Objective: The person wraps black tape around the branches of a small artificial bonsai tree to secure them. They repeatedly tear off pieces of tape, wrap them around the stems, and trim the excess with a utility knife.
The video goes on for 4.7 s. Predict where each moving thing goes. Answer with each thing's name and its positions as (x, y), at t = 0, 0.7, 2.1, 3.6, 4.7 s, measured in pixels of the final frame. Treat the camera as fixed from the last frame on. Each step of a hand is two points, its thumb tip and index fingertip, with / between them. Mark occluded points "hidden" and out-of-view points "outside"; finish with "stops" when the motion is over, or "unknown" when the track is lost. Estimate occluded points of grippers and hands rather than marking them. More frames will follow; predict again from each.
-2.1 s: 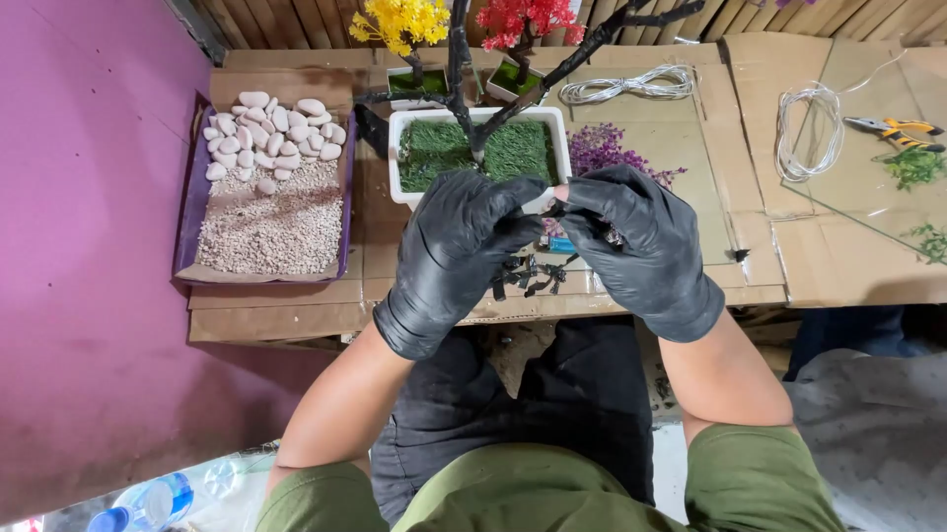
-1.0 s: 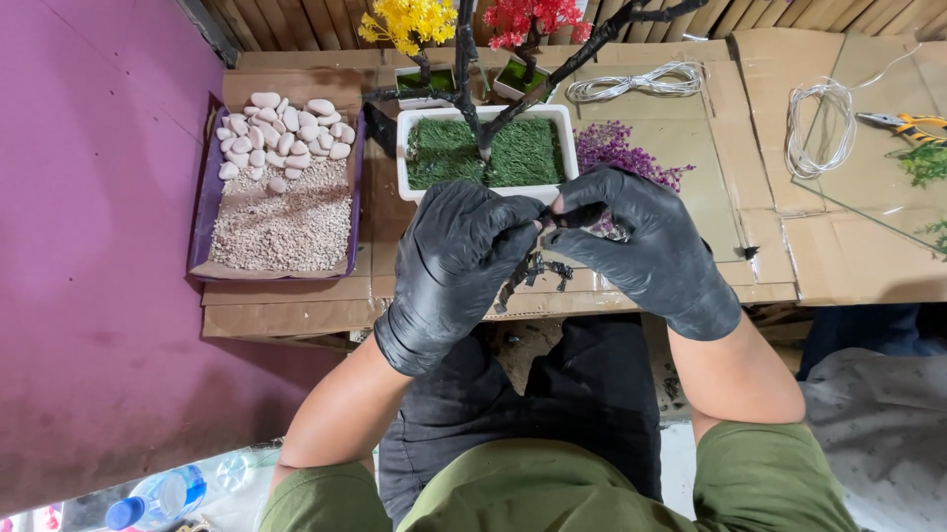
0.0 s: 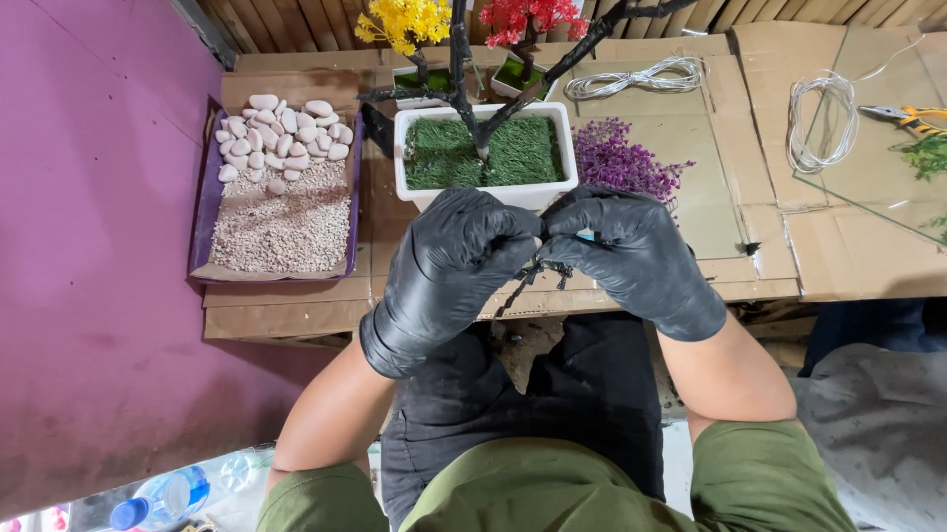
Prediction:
strip of black tape: (528, 272) (539, 282) (577, 231) (563, 195) (560, 214)
left hand: (529, 229)/(532, 227) (535, 286)/(540, 278) (496, 148)/(490, 147) (614, 285)/(602, 265) (599, 293)/(595, 285)
right hand: (536, 249)/(540, 238) (564, 284)/(558, 279) (613, 207)/(619, 196) (590, 147)/(606, 150) (595, 158)/(590, 169)

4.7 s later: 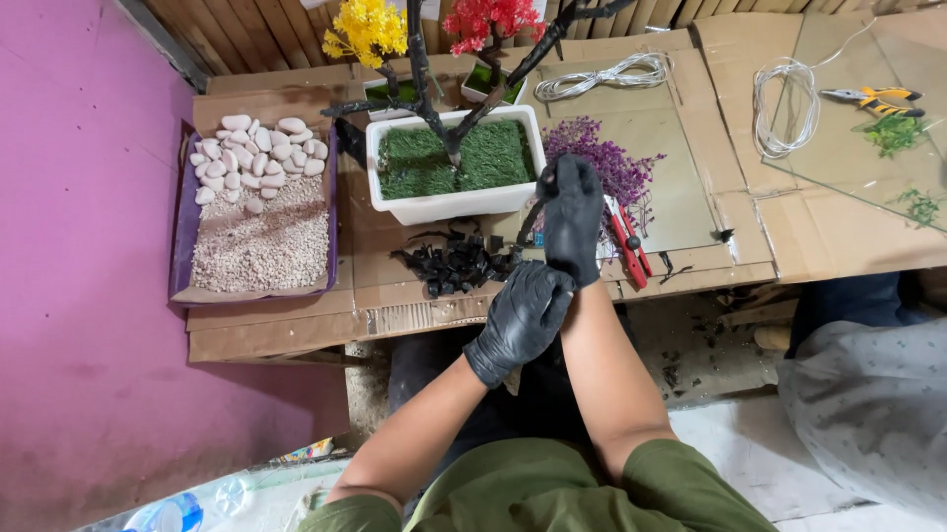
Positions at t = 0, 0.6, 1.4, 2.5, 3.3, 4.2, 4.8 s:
strip of black tape: (533, 213) (546, 233) (536, 239) (527, 213) (529, 260) (529, 259) (530, 209)
left hand: (575, 287)/(571, 280) (558, 258)/(554, 265) (554, 257)/(553, 263) (576, 295)/(566, 292) (494, 270)/(492, 266) (490, 240)/(492, 228) (510, 201)/(511, 179)
right hand: (562, 156)/(558, 167) (559, 186)/(568, 191) (547, 188)/(563, 191) (540, 185)/(540, 205) (563, 233)/(565, 239) (548, 231)/(560, 236) (533, 188)/(537, 195)

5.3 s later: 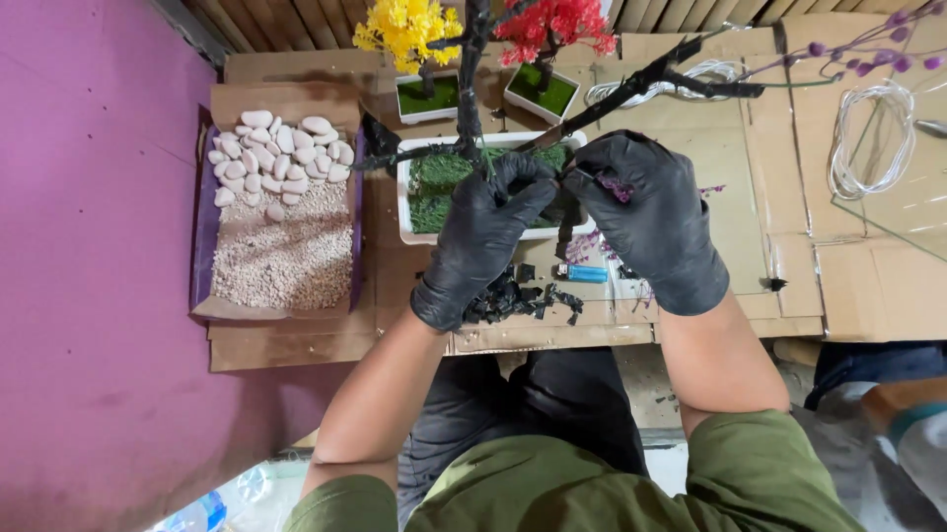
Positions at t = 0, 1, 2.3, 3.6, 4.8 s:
strip of black tape: (567, 210) (556, 237) (590, 262) (577, 277) (563, 413)
left hand: (556, 181)/(559, 176) (520, 253)/(522, 254) (577, 256)/(595, 237) (582, 285)/(580, 281) (574, 417)/(578, 418)
right hand: (565, 167)/(571, 163) (608, 190)/(608, 189) (601, 273)/(598, 257) (581, 280)/(574, 270) (568, 418)/(559, 416)

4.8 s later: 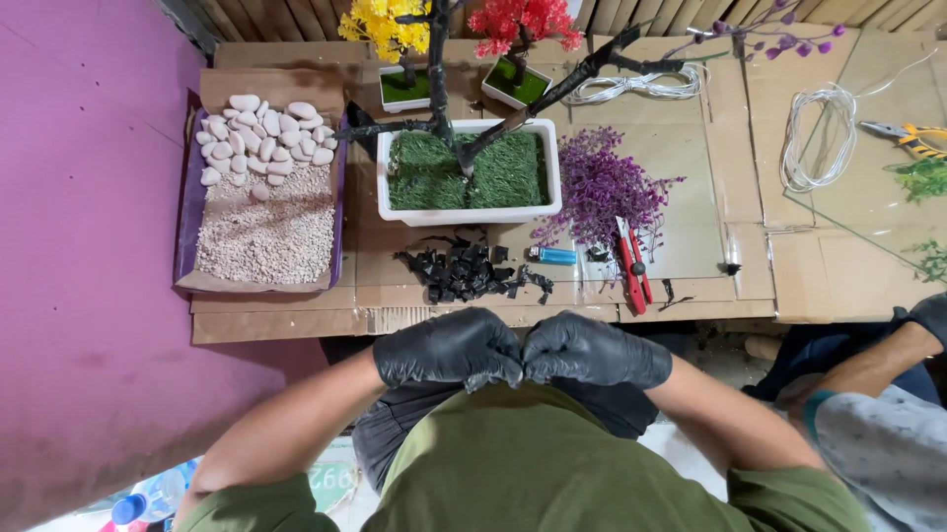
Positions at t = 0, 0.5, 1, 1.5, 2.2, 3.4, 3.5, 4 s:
strip of black tape: (521, 369) (592, 280) (587, 295) (560, 256) (521, 223) (499, 138) stops
left hand: (530, 372)/(534, 374) (506, 220)/(504, 209) (521, 224)/(519, 216) (537, 255)/(531, 222) (510, 200)/(512, 197) (513, 171)/(491, 123) (512, 165)/(492, 119) (499, 156)/(491, 113)
right hand: (525, 373)/(518, 372) (602, 266)/(597, 268) (578, 253)/(584, 247) (548, 262)/(558, 242) (527, 237)/(527, 230) (499, 146)/(497, 144) (499, 148)/(496, 145) (508, 149)/(504, 145)

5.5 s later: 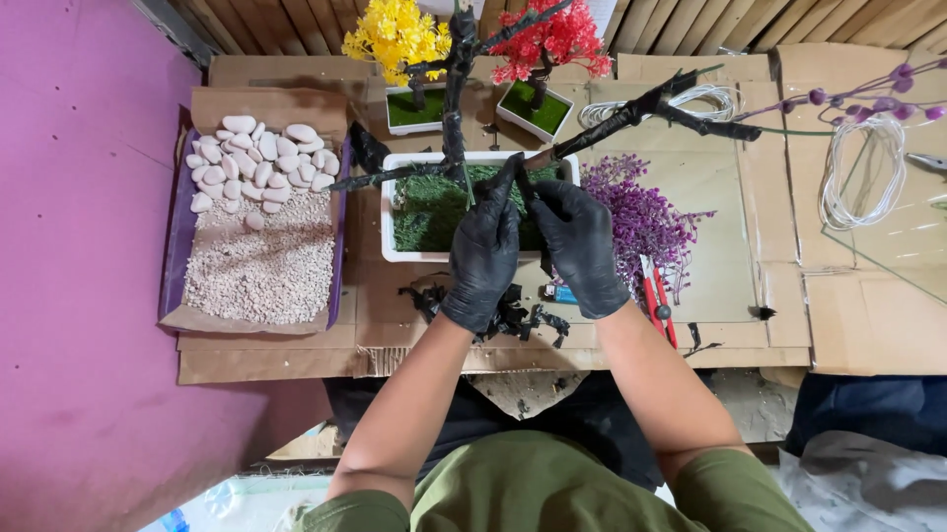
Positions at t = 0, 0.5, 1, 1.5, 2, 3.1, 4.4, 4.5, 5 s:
strip of black tape: (524, 185) (527, 179) (523, 164) (523, 151) (509, 148) (511, 182) (516, 215) (517, 214) (526, 195)
left hand: (513, 205)/(512, 160) (513, 208)/(511, 173) (522, 183)/(518, 159) (513, 169)/(519, 170) (512, 163)/(518, 155) (519, 169)/(521, 166) (526, 172)/(525, 159) stops
right hand: (520, 202)/(523, 187) (525, 189)/(526, 178) (545, 164)/(527, 140) (540, 141)/(528, 140) (503, 137)/(508, 137) (571, 181)/(563, 163) (523, 236)/(516, 225) (528, 234)/(518, 221) (508, 210)/(528, 193)

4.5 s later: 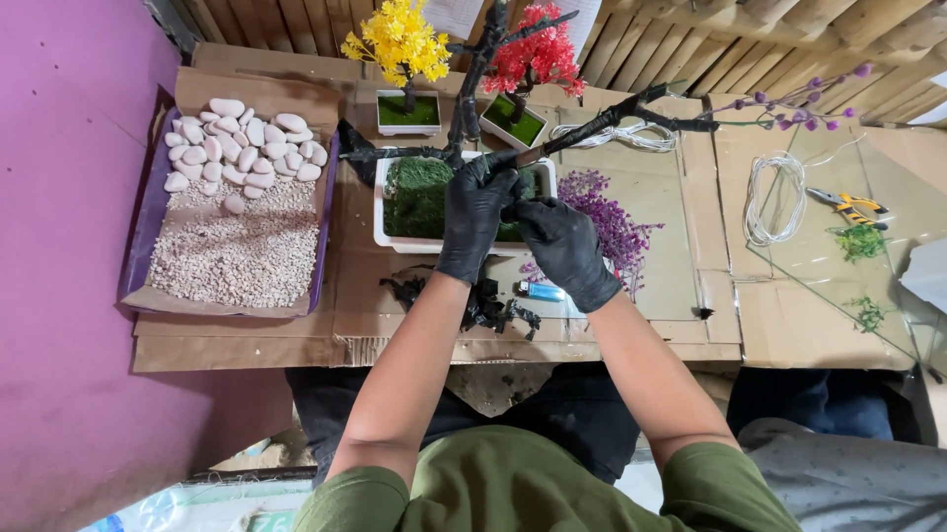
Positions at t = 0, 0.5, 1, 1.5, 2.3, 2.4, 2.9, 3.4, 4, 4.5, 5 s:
strip of black tape: (511, 204) (522, 185) (528, 199) (524, 189) (518, 147) (514, 143) (505, 128) (518, 171) (539, 184) (535, 180) (521, 168)
left hand: (515, 168)/(517, 154) (520, 169)/(515, 147) (526, 172)/(516, 150) (504, 166)/(513, 148) (503, 154)/(511, 150) (502, 150)/(507, 146) (511, 145)/(516, 149) (511, 145)/(514, 147) (533, 196)/(528, 190) (544, 210)/(534, 185) (512, 184)/(516, 152)
right hand: (519, 222)/(512, 210) (506, 196)/(522, 184) (529, 214)/(534, 206) (529, 210)/(533, 206) (519, 124)/(525, 111) (509, 125)/(513, 114) (497, 126)/(500, 115) (581, 173)/(583, 160) (552, 151)/(537, 186) (531, 171)/(532, 176) (523, 182)/(523, 180)

